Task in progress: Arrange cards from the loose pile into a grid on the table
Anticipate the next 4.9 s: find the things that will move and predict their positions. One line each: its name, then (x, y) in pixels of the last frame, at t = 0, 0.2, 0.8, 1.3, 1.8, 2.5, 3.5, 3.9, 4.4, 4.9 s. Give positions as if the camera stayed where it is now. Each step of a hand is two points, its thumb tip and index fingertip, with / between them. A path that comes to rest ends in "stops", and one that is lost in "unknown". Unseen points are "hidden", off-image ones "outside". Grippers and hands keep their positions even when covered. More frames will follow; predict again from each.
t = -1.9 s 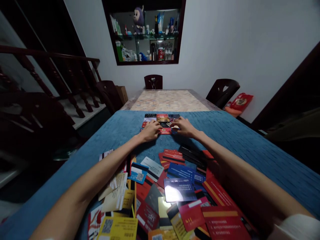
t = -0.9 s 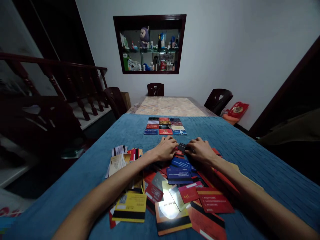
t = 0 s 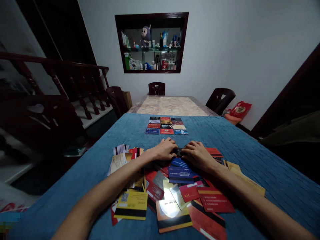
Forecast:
black card with white lettering: (180, 151) (180, 151) (179, 147) (179, 147) (179, 145) (180, 142) (170, 125) (161, 117) (156, 114) (155, 115)
left hand: (176, 156)/(176, 154) (175, 154)/(175, 154) (169, 145)/(176, 145) (170, 147)/(177, 143) (169, 145)/(176, 142) (171, 146)/(177, 137) (162, 132)/(168, 123) (154, 122)/(159, 116) (152, 119)/(154, 115) (151, 118)/(152, 117)
right hand: (181, 156)/(180, 153) (182, 155)/(181, 153) (187, 149)/(182, 144) (186, 148)/(181, 144) (184, 151)/(181, 141) (187, 148)/(184, 138) (177, 133)/(172, 122) (167, 123)/(164, 116) (162, 118)/(159, 115) (160, 118)/(157, 115)

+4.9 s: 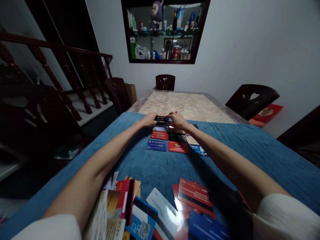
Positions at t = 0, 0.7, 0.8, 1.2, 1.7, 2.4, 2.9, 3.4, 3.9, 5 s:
red card with white lettering: (195, 194) (195, 194) (195, 194) (195, 194) (195, 194) (195, 194) (195, 194) (195, 194) (195, 194) (186, 192)
left hand: (155, 122)/(158, 120) (154, 123)/(156, 123) (154, 124)/(156, 124) (155, 123)/(159, 122) (155, 123)/(160, 122) (155, 124)/(158, 120) (159, 144)/(165, 137) (174, 179)/(181, 169) (186, 199)/(190, 190) (185, 203)/(181, 197)
right hand: (168, 123)/(164, 119) (166, 124)/(163, 121) (166, 124)/(163, 121) (167, 124)/(163, 122) (166, 124)/(163, 122) (169, 125)/(166, 123) (176, 135)/(174, 136) (191, 168)/(188, 166) (198, 189)/(192, 181) (195, 206)/(191, 193)

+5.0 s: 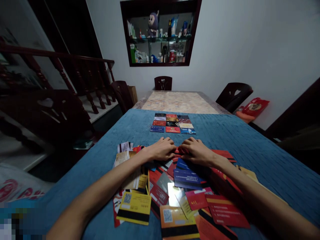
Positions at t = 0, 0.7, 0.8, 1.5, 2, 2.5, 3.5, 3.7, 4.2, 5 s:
red card with white lettering: (177, 151) (175, 150) (175, 149) (175, 145) (175, 144) (176, 141) (176, 141) (176, 140) (176, 134) (162, 120)
left hand: (175, 155)/(173, 154) (169, 151)/(168, 155) (169, 149)/(169, 153) (166, 142)/(170, 146) (166, 143)/(169, 146) (166, 139)/(172, 139) (168, 140)/(172, 139) (169, 140)/(172, 138) (167, 139)/(173, 129) (156, 124)/(160, 118)
right hand: (182, 157)/(180, 153) (180, 152)/(180, 153) (180, 150)/(179, 151) (184, 145)/(181, 145) (184, 143)/(181, 143) (183, 142)/(179, 135) (183, 143)/(179, 137) (183, 142)/(180, 136) (182, 138)/(181, 130) (168, 125)/(166, 118)

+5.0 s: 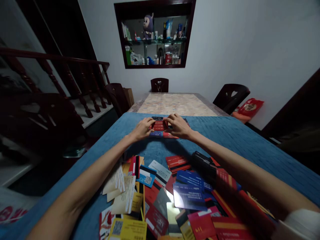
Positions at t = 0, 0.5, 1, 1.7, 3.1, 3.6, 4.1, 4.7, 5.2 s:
light blue card with QR code: (146, 176) (146, 176) (146, 176) (146, 176) (146, 176) (147, 175) (149, 174) (152, 167) (157, 163)
left hand: (153, 130)/(157, 123) (152, 128)/(154, 126) (151, 130)/(154, 128) (151, 130)/(153, 130) (145, 154)/(148, 154) (148, 162)/(151, 166) (149, 165)/(150, 170) (151, 161)/(153, 164) (149, 158)/(154, 159)
right hand: (165, 130)/(163, 123) (160, 129)/(161, 126) (160, 130)/(161, 128) (161, 131)/(161, 129) (148, 184)/(146, 175) (152, 191)/(153, 178) (158, 186)/(156, 181) (163, 170)/(162, 172) (164, 161)/(162, 162)

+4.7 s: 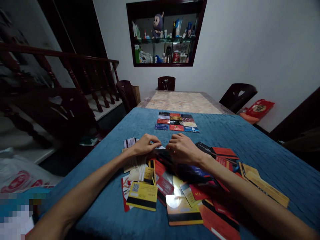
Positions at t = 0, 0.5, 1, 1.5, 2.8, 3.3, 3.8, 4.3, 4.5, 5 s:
light blue card with QR code: (161, 150) (165, 147) (164, 141) (161, 141) (164, 145) (166, 139) (189, 133) (201, 126) (203, 123) (202, 115)
left hand: (161, 144)/(161, 148) (159, 142)/(162, 144) (159, 144)/(160, 144) (163, 146)/(165, 144) (158, 146)/(158, 147) (159, 140)/(159, 142) (178, 135)/(182, 130) (194, 132)/(199, 122) (196, 129)/(199, 120) (196, 119)/(197, 115)
right hand: (170, 151)/(170, 153) (171, 145)/(169, 147) (173, 142)/(171, 143) (169, 142)/(170, 143) (170, 144)/(167, 142) (174, 142)/(168, 135) (197, 138)/(191, 129) (208, 132)/(205, 123) (209, 130)/(206, 120) (209, 120)/(205, 115)

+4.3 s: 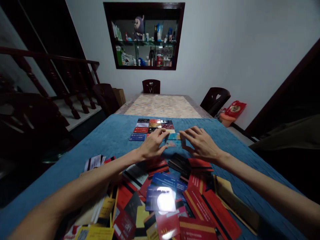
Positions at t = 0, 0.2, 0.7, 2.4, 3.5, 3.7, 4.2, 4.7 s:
light blue card with QR code: (174, 139) (177, 134) (180, 123) stops
left hand: (168, 146)/(172, 134) (171, 141)/(174, 131) (174, 127)/(176, 122) (176, 124)/(177, 121) (200, 172)/(196, 167) (201, 172)/(195, 169) (199, 172)/(195, 168) (196, 162)/(196, 163)
right hand: (182, 145)/(179, 134) (184, 141)/(181, 131) (187, 127)/(183, 123) (186, 124)/(183, 120) (204, 167)/(200, 162) (203, 169)/(199, 162) (203, 168)/(199, 162) (206, 161)/(201, 160)

